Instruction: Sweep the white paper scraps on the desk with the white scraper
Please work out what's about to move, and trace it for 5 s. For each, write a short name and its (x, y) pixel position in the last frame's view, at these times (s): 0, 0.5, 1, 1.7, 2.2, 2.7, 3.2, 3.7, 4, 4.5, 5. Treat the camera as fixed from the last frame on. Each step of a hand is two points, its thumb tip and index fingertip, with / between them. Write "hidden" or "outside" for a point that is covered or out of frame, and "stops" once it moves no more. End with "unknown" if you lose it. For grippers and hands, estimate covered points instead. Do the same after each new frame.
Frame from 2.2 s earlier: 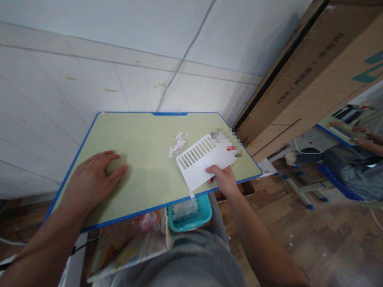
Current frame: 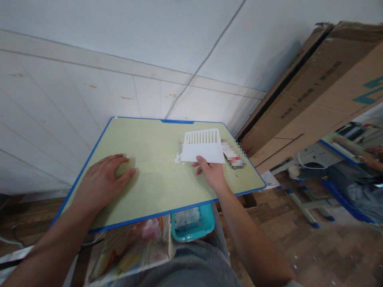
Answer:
white slotted plastic scraper: (202, 147) (199, 148) (204, 154) (204, 163) (208, 163) (210, 167) (208, 169) (207, 171) (208, 167) (222, 154) (210, 128)
small white paper scrap: hidden (177, 165) (181, 176) (187, 188) (189, 192) (193, 196) (194, 201) (195, 204) (195, 200) hidden hidden
left hand: (132, 168)/(128, 161) (131, 168)/(128, 161) (132, 168)/(128, 160) (132, 167)/(128, 160) (132, 168)/(128, 160) (132, 168)/(128, 161) (132, 167)/(128, 160) (131, 165)/(127, 158) (133, 163)/(127, 156) (131, 163)/(127, 157) (151, 135)/(149, 134)
right hand: (195, 156)/(196, 158) (193, 158)/(194, 162) (200, 163)/(201, 171) (203, 172)/(206, 181) (205, 175)/(207, 183) (210, 176)/(213, 183) (210, 177)/(213, 181) (210, 179)/(211, 178) (211, 175)/(213, 172) (214, 160)/(216, 162) (206, 134)/(206, 135)

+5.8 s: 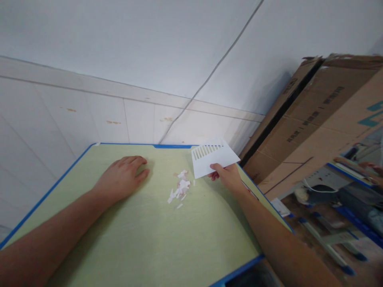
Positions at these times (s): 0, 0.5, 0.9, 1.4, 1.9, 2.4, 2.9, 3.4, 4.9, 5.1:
white slotted plastic scraper: (212, 158) (212, 163) (219, 172) (222, 175) (229, 189) (237, 193) (234, 200) (230, 204) (227, 237) (229, 253)
small white paper scrap: (194, 183) (192, 190) (192, 191) (197, 197) (198, 214) (204, 213) (200, 224) (192, 232) hidden hidden
right hand: (210, 167)/(211, 167) (211, 172)/(211, 173) (216, 182)/(217, 186) (214, 184)/(217, 192) (223, 197)/(224, 209) (229, 203)/(229, 214) (224, 211)/(225, 225) (221, 220)/(224, 235) (213, 253)/(214, 280) (212, 268)/outside

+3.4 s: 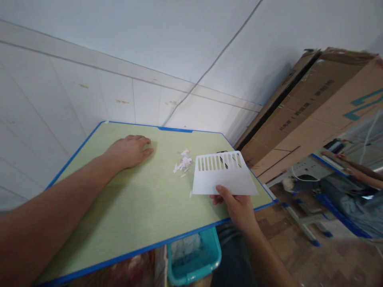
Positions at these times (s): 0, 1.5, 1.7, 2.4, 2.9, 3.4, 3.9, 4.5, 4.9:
white slotted plastic scraper: (223, 174) (219, 194) (220, 204) (217, 215) (214, 221) (225, 181) (222, 185) (222, 189) (224, 187)
small white paper scrap: (191, 194) hidden hidden hidden hidden (195, 208) (194, 214) (197, 223) (199, 227)
left hand: (151, 149)/(148, 144) (153, 148)/(149, 143) (152, 148)/(149, 142) (140, 153)/(135, 145) (140, 154)/(136, 146) (139, 153)/(133, 146) stops
right hand: (215, 185)/(216, 196) (207, 203)/(207, 221) (206, 212)/(206, 239) (205, 226)/(199, 246) (202, 234)/(196, 252) (220, 192)/(221, 204) (219, 194)/(221, 209) (220, 197)/(222, 207) (221, 198)/(225, 206)

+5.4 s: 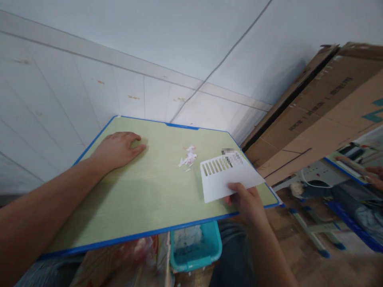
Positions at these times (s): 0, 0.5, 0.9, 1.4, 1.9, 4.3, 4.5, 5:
white slotted plastic scraper: (227, 175) (206, 135) (197, 139) (214, 136) (209, 146) (228, 208) (228, 213) (223, 223)
pile of white paper scraps: (189, 158) (189, 158) (181, 163) (183, 161) (179, 162) (183, 162) stops
right hand: (226, 184)/(227, 187) (207, 137)/(207, 137) (198, 143)/(199, 145) (206, 144)/(206, 148) (203, 156)/(204, 164) (210, 216)/(208, 211) (208, 220)/(205, 217) (205, 230)/(200, 230)

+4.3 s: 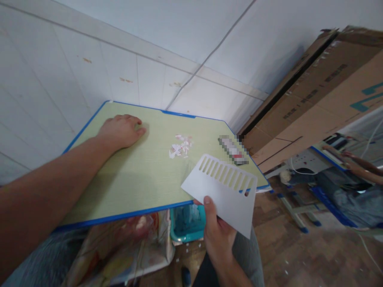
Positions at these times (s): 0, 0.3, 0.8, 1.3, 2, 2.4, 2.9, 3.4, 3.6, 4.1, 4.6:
white slotted plastic scraper: (223, 190) (222, 194) (217, 203) (211, 199) (201, 192) (194, 187) (208, 131) (190, 132) (195, 125) (191, 132) (184, 138)
small white paper scrap: hidden hidden hidden hidden hidden hidden hidden hidden (170, 154) (174, 162) (176, 168)
right hand: (205, 197)/(203, 194) (204, 200)/(201, 199) (200, 209)/(196, 210) unknown

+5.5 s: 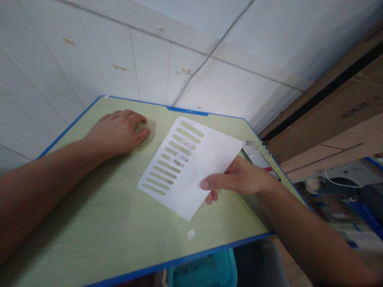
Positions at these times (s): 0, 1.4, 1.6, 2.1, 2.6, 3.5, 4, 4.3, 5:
white slotted plastic scraper: (186, 166) (209, 133) (221, 130) (213, 136) (217, 133) (210, 141) (202, 148) (202, 149) (199, 155)
right hand: (194, 197)/(201, 194) (199, 156)/(206, 166) (209, 149)/(216, 157) (200, 156)/(211, 165) (203, 153)/(212, 162) (194, 163)/(206, 173) (193, 171)/(202, 181) (188, 173)/(202, 185) (185, 183)/(200, 186)

